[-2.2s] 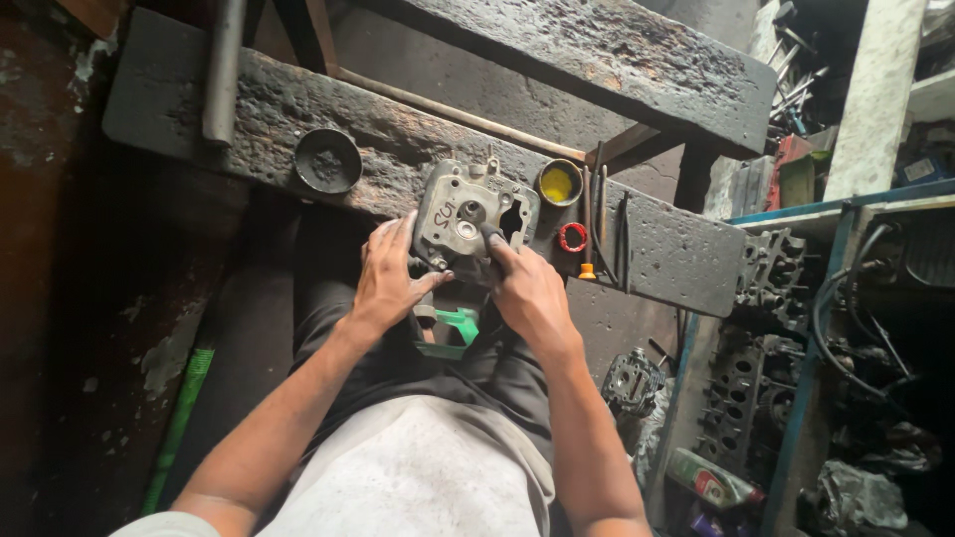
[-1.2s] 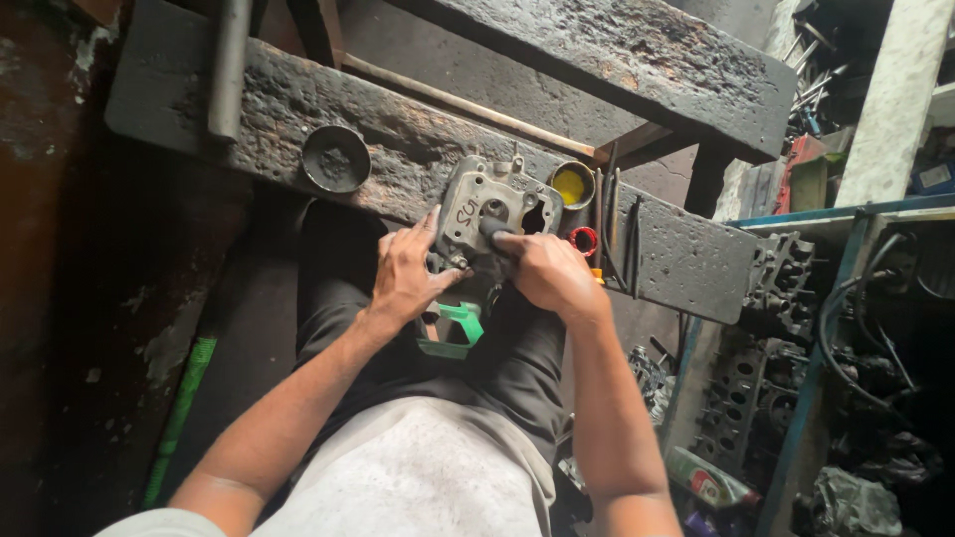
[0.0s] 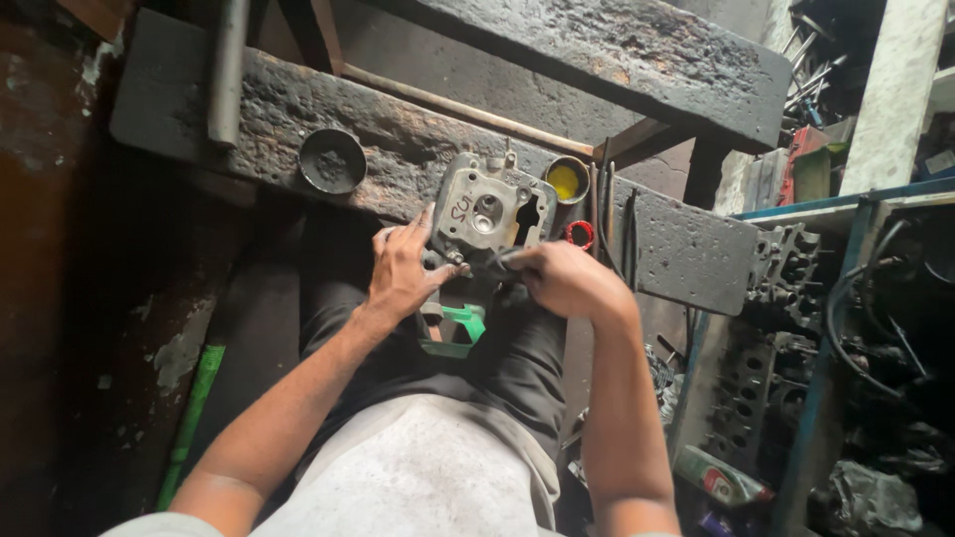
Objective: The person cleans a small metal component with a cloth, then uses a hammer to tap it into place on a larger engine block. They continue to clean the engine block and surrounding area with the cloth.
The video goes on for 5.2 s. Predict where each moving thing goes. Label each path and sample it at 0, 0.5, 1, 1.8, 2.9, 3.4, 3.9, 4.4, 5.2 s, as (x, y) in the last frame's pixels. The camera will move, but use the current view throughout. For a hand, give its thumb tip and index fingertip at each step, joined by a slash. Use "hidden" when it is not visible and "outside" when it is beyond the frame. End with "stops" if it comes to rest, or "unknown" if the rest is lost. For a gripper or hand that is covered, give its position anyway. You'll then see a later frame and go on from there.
dark grey cloth: (507, 267) (480, 326) (428, 277) (432, 283) (452, 280) (418, 289) (427, 278) (439, 271) (415, 169)
wooden lapping stick with grey suction cup: (594, 203) (594, 203) (594, 203) (611, 215) (532, 313) (512, 380) (516, 376) (522, 300) (512, 166)
left hand: (457, 272)/(429, 204) (457, 328)/(487, 271) (437, 297)/(423, 294) (434, 298)/(433, 289) (448, 304)/(456, 291) (420, 308)/(420, 305) (443, 305)/(434, 295) (439, 315)/(450, 300) (450, 262)/(427, 201)
right hand: (537, 283)/(505, 267) (468, 346)/(483, 332) (617, 268)/(629, 263) (606, 250)/(614, 253) (494, 304)/(480, 294) (442, 324)/(451, 306) (454, 317)/(462, 302) (509, 281)/(484, 291) (493, 213)/(489, 203)

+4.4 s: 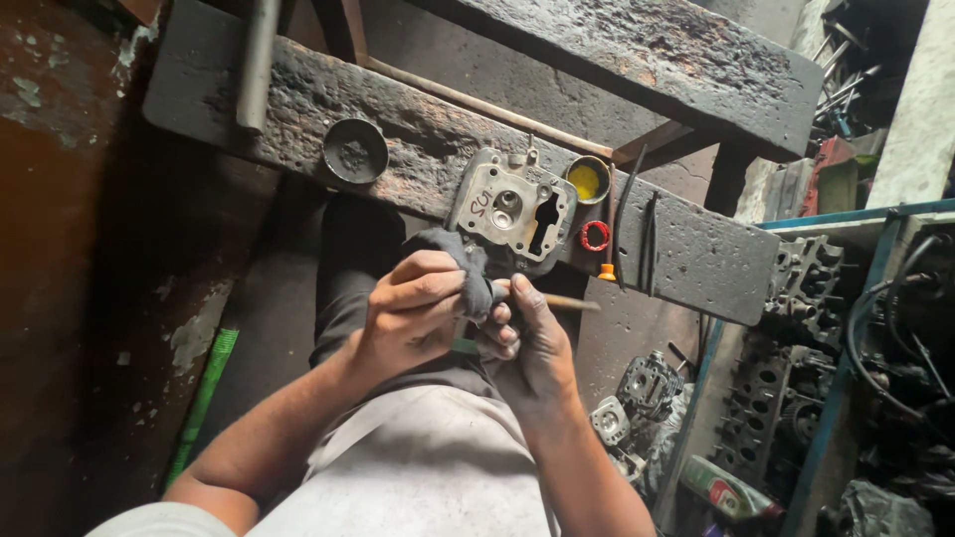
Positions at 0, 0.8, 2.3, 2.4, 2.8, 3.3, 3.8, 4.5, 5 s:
dark grey cloth: (460, 265) (438, 169) stops
wooden lapping stick with grey suction cup: (543, 298) (531, 164) (527, 176) (527, 176) (523, 181) (517, 195) (520, 203) (524, 179) (524, 183)
left hand: (456, 310)/(470, 295) (466, 259)/(445, 197) (477, 262)/(444, 193) (476, 262)/(444, 193) (475, 261)/(443, 194) (473, 258)/(444, 195) (477, 254)/(454, 185) (594, 51)/(590, 29) (593, 60)/(590, 43)
right hand: (528, 280)/(502, 288) (511, 212)/(508, 202) (563, 133)/(562, 131) (563, 129)/(563, 125) (589, 61)/(573, 113) (581, 76)/(572, 126) (571, 73)/(562, 128) (604, 88)/(564, 78) (592, 116)/(553, 98)

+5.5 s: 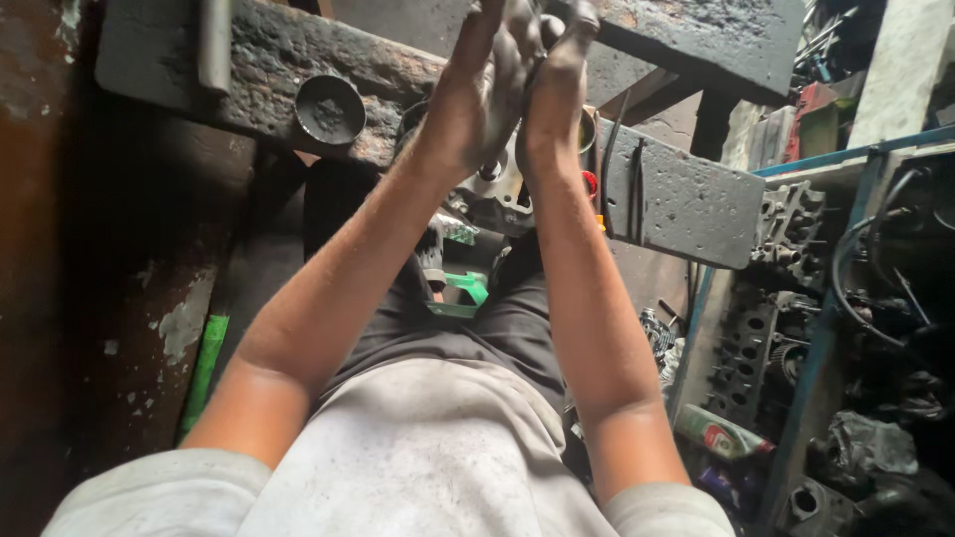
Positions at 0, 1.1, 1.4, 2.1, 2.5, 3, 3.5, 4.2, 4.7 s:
wooden lapping stick with grey suction cup: (507, 137) (506, 146) (502, 142) (506, 140) (617, 142) (650, 165) (626, 185) stops
left hand: outside (477, 131)/(461, 103) (579, 95)/(563, 66) (445, 123)/(425, 65) (380, 177)/(384, 170) (398, 220)/(380, 208) (408, 226)/(396, 204) (421, 234)/(412, 211) (419, 236)/(410, 213)
right hand: (591, 28)/(538, 17) (601, 18)/(543, 60) (560, 55)/(516, 41) (617, 32)/(585, 8) (650, 161)/(632, 159) (644, 176)/(657, 157) (637, 223)/(642, 216) (624, 238)/(630, 233) (660, 238)/(668, 239)

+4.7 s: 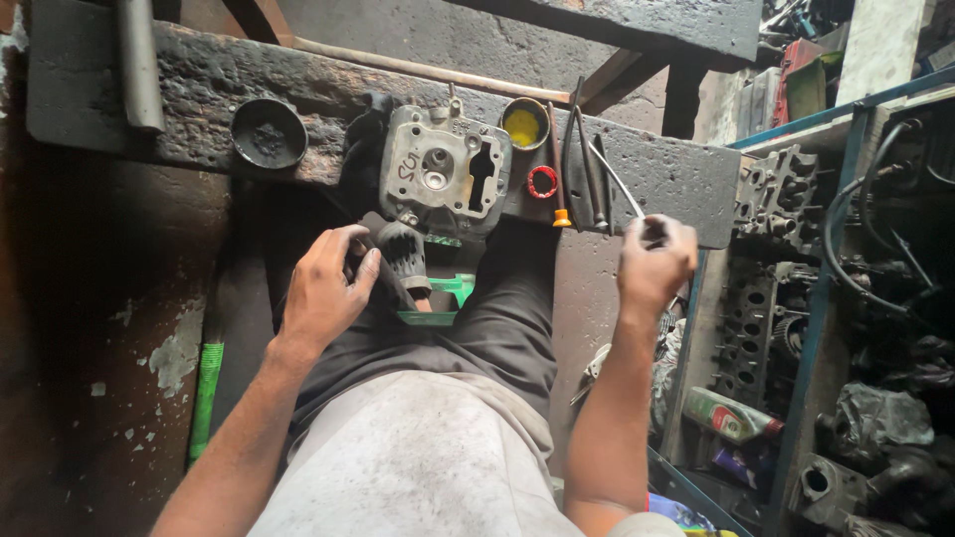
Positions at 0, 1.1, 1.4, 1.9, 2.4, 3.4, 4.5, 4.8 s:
metal engine valve: (621, 186) (434, 181) hidden hidden hidden (429, 167) stops
left hand: (375, 256)/(364, 234) (434, 212)/(434, 189) (441, 221)/(439, 190) (431, 204)/(431, 200) (434, 200)/(436, 192) (409, 250)/(400, 230) (427, 244)/(419, 231) (418, 229)/(430, 215)
right hand: (639, 222)/(647, 222) (427, 227)/(424, 207) (428, 224)/(430, 196) (418, 227)/(411, 222) (414, 220)/(415, 201) (417, 247)/(410, 236) (445, 239)/(446, 234) (423, 218)/(416, 216)

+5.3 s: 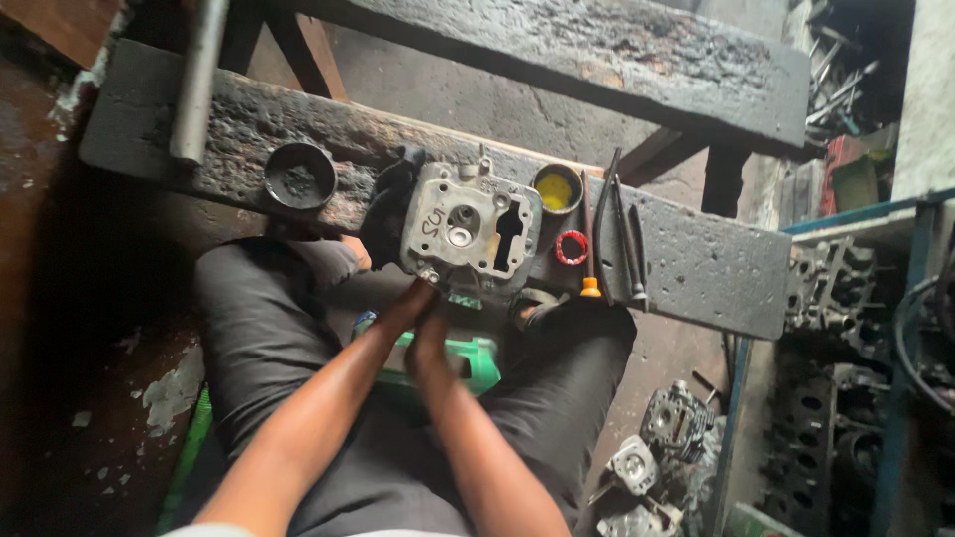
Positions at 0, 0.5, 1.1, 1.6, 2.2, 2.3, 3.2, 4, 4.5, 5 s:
left hand: (434, 276)/(446, 265) (443, 271)/(452, 264) (430, 288)/(446, 283) (431, 296)/(445, 289) (447, 279)/(454, 278) (444, 285)/(451, 281) (451, 274)/(455, 279) (450, 275)/(459, 276) (450, 275)/(451, 273) (453, 273)/(456, 268)

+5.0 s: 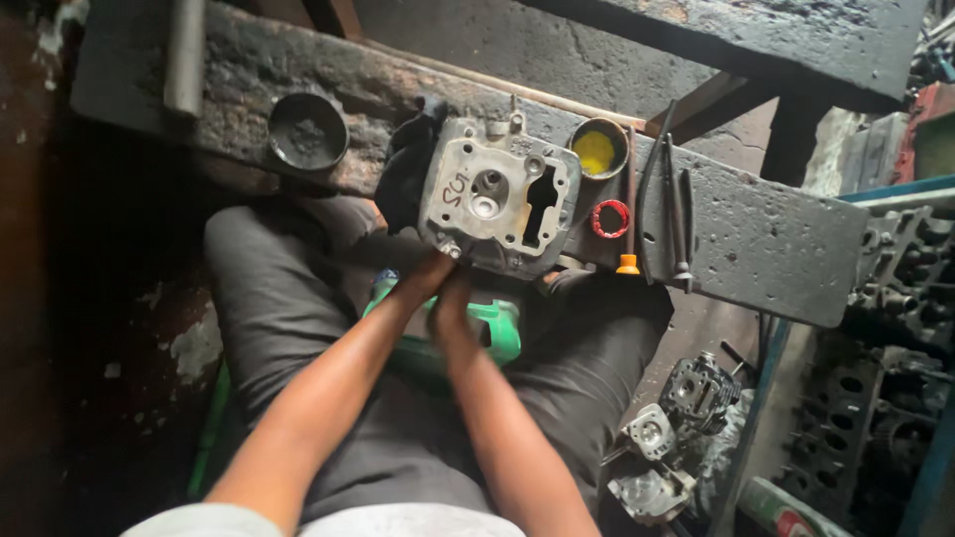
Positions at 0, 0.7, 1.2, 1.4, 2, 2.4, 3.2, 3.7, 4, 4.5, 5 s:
metal engine valve: (483, 206) (499, 203) (489, 206) (496, 198) (499, 202) (509, 202) (507, 211) (497, 209) (503, 210) (493, 211) (493, 213)
left hand: (464, 244)/(467, 236) (454, 303)/(471, 291) (440, 277)/(440, 262) (444, 276)/(444, 265) (464, 268)/(460, 254) (475, 262)/(472, 257) stops
right hand: (466, 262)/(454, 249) (496, 231)/(490, 218) (571, 314)/(562, 303) (610, 214)/(628, 182) (594, 206)/(595, 181) (605, 228)/(608, 179) (487, 285)/(484, 240) (470, 278)/(480, 228) (470, 271)/(491, 222) (480, 276)/(491, 228) (469, 273)/(485, 224)

